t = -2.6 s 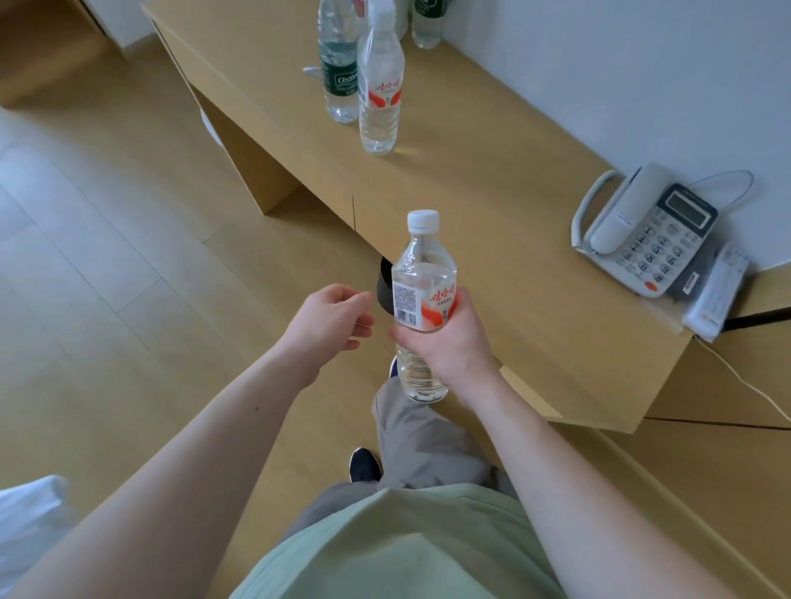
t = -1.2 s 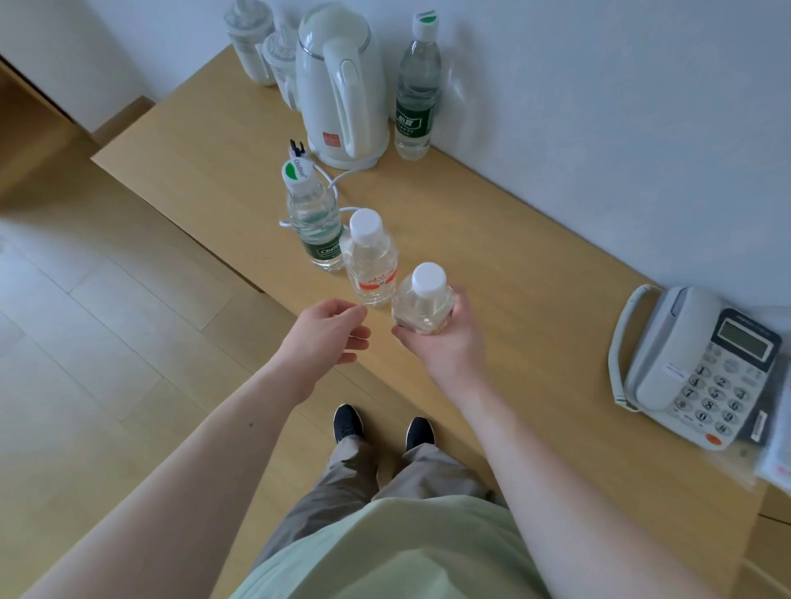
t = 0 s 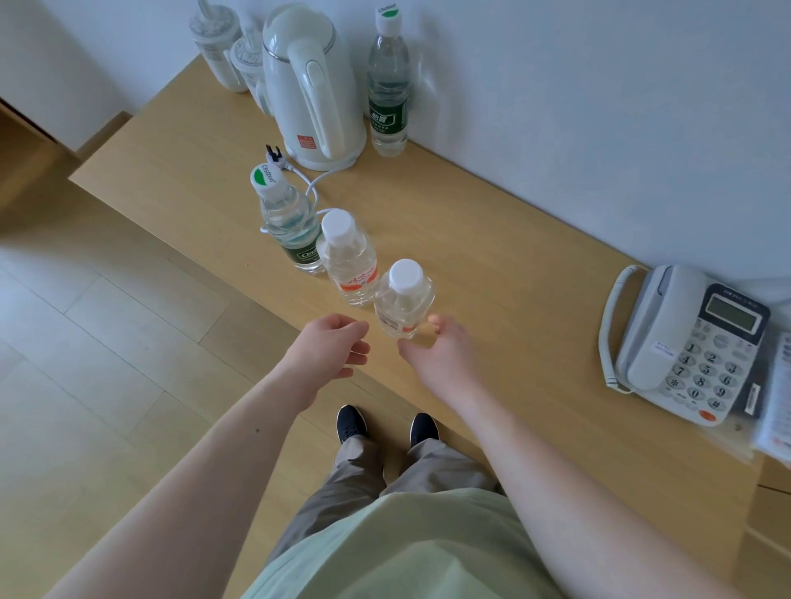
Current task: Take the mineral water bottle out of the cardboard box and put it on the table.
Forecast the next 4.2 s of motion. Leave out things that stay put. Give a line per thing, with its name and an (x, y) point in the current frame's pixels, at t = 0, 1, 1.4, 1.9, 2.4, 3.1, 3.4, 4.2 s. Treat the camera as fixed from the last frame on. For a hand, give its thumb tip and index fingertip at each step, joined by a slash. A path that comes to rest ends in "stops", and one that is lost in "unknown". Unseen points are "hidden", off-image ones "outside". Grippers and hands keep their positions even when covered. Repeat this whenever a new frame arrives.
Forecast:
left hand: (364, 319)/(365, 325) (448, 393)/(444, 397) (528, 471)/(521, 474) outside outside outside outside outside
right hand: (397, 340)/(427, 318) (488, 428)/(483, 425) (565, 548)/(555, 555) outside outside outside outside outside

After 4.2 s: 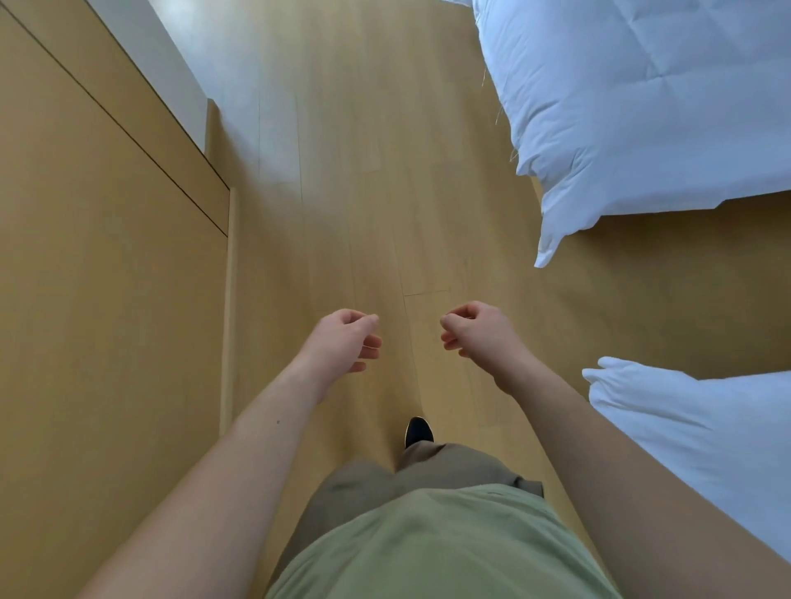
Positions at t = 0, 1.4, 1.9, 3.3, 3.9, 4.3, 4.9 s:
left hand: (372, 313)/(375, 323) (354, 2)/(356, 15) outside outside outside outside outside
right hand: (446, 318)/(444, 322) (396, 15)/(394, 21) outside outside outside outside outside

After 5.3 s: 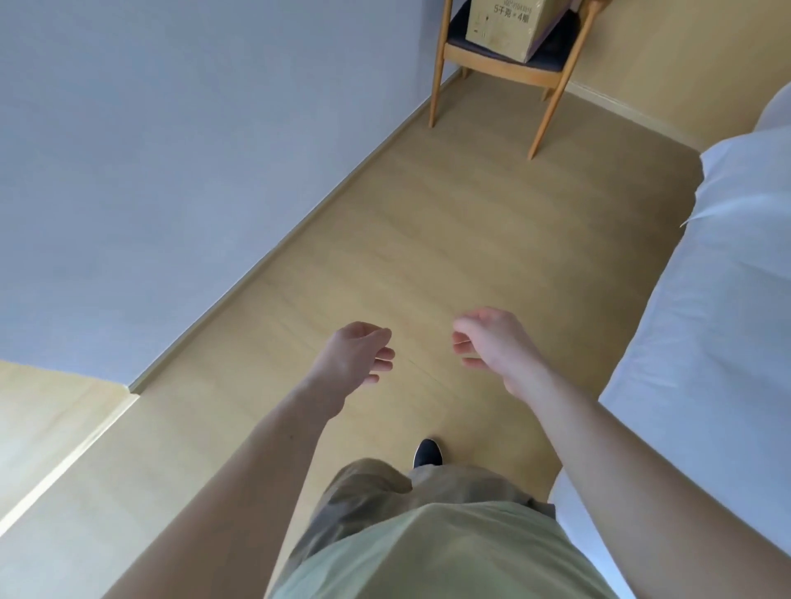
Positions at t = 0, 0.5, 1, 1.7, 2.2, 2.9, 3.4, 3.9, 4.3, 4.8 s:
left hand: (384, 334)/(389, 338) (388, 187)/(389, 197) (394, 78)/(394, 88) outside outside outside outside outside outside outside
right hand: (460, 327)/(452, 329) (446, 200)/(441, 205) (432, 92)/(428, 97) outside outside outside outside outside outside outside

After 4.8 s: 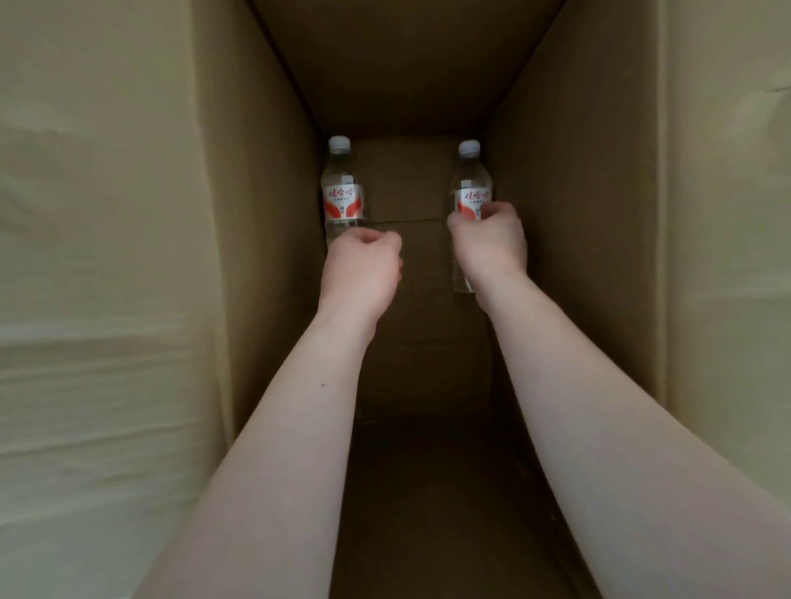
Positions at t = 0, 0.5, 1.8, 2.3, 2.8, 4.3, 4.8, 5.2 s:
clear water bottle with red and white label: (471, 207) (470, 198) (459, 209) (447, 203) (444, 273) outside outside outside
left hand: (391, 229)/(384, 225) (396, 244)/(394, 241) (389, 233)/(385, 230) (383, 230)/(377, 226) (354, 314)/(355, 304) outside outside outside
right hand: (453, 212)/(482, 201) (438, 218)/(489, 201) (432, 234)/(476, 221) (416, 232)/(465, 206) (402, 314)/(461, 262) outside outside outside

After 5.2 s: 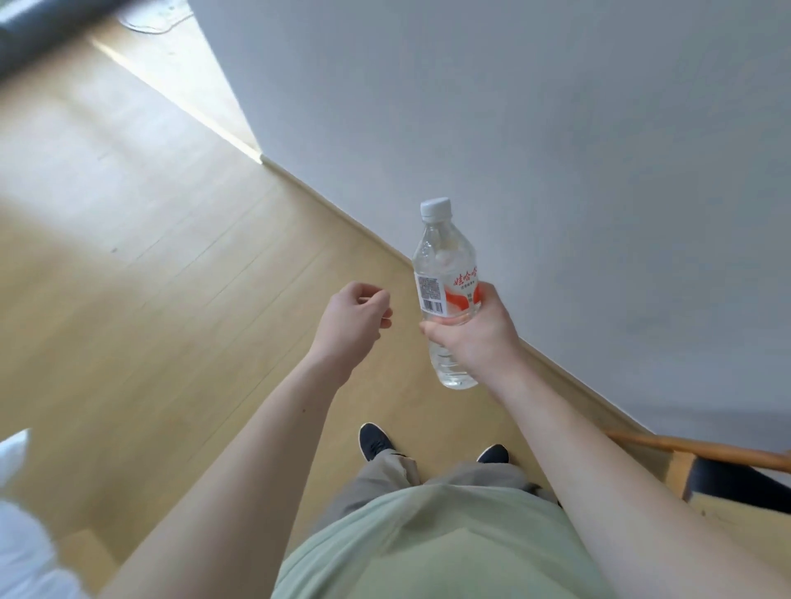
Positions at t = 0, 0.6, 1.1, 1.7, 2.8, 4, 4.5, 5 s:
clear water bottle with red and white label: (447, 294) (228, 235) (108, 149) outside outside outside outside outside
left hand: (381, 293)/(387, 295) (174, 264)/(182, 267) (63, 199)/(72, 202) outside outside outside outside outside
right hand: (420, 324)/(451, 297) (212, 268)/(233, 232) (105, 177)/(114, 150) outside outside outside outside outside

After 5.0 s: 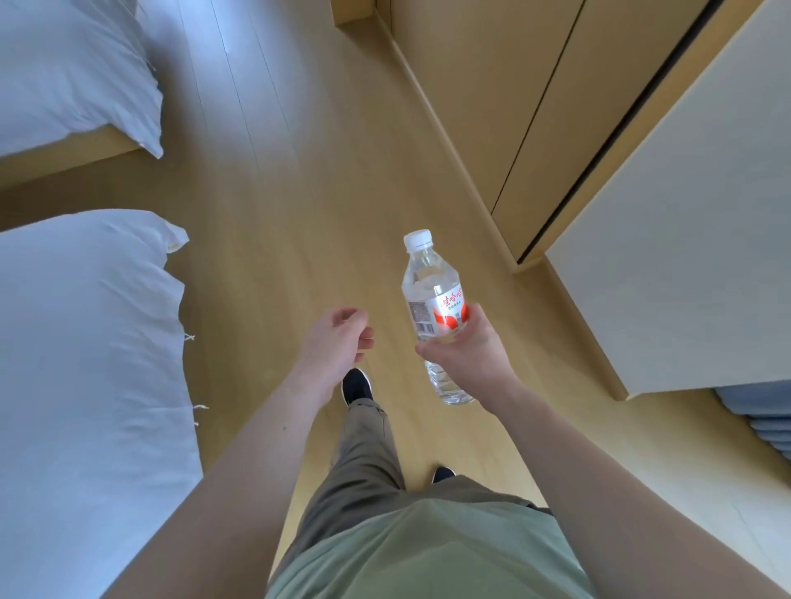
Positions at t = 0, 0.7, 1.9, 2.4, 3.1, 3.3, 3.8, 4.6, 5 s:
clear water bottle with red and white label: (436, 315) (310, 135) outside outside outside outside outside outside outside
left hand: (359, 311)/(363, 311) (256, 155)/(262, 160) outside outside outside outside outside outside outside
right hand: (418, 346)/(443, 321) (296, 158)/(318, 137) outside outside outside outside outside outside outside

